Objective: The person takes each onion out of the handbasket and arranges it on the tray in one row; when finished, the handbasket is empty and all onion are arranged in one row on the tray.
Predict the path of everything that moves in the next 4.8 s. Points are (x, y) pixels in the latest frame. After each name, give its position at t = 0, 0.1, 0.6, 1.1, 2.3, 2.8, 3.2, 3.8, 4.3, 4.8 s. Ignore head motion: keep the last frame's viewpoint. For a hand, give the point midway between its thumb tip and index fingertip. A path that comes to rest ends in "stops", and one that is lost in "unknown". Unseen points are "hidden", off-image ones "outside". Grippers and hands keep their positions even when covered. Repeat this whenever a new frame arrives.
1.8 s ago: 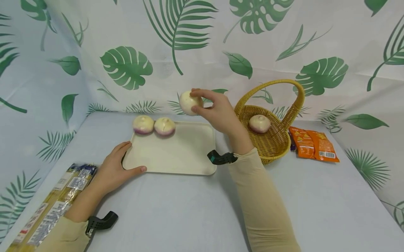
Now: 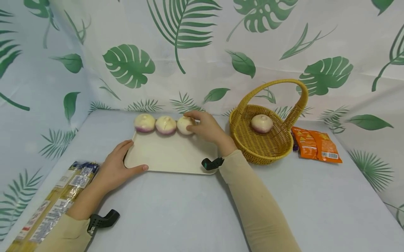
right hand: (192, 121) (192, 121) (191, 122) (189, 121) (198, 105) (228, 99) (252, 97) (266, 104) (269, 105) (268, 108)

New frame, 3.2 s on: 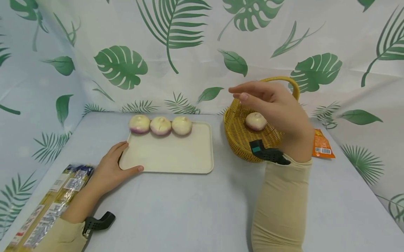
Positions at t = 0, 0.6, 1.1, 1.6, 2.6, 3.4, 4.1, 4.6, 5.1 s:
white and purple onion: (256, 121) (256, 121) (256, 121) (256, 121) (252, 119) (251, 120) (250, 119) (250, 115) (253, 114)
right hand: (243, 95) (258, 101) (261, 103) (260, 106) (259, 114) (256, 117) (256, 116) (257, 112) (261, 111)

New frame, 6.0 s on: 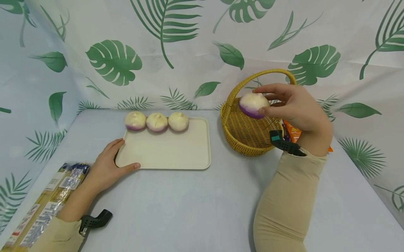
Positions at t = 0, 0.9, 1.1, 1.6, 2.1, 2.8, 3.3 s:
white and purple onion: (254, 106) (215, 107) (207, 106) (197, 107) (194, 111) (197, 120) (196, 122)
right hand: (264, 102) (224, 104) (215, 104) (204, 106) (201, 108) (204, 117) (201, 118)

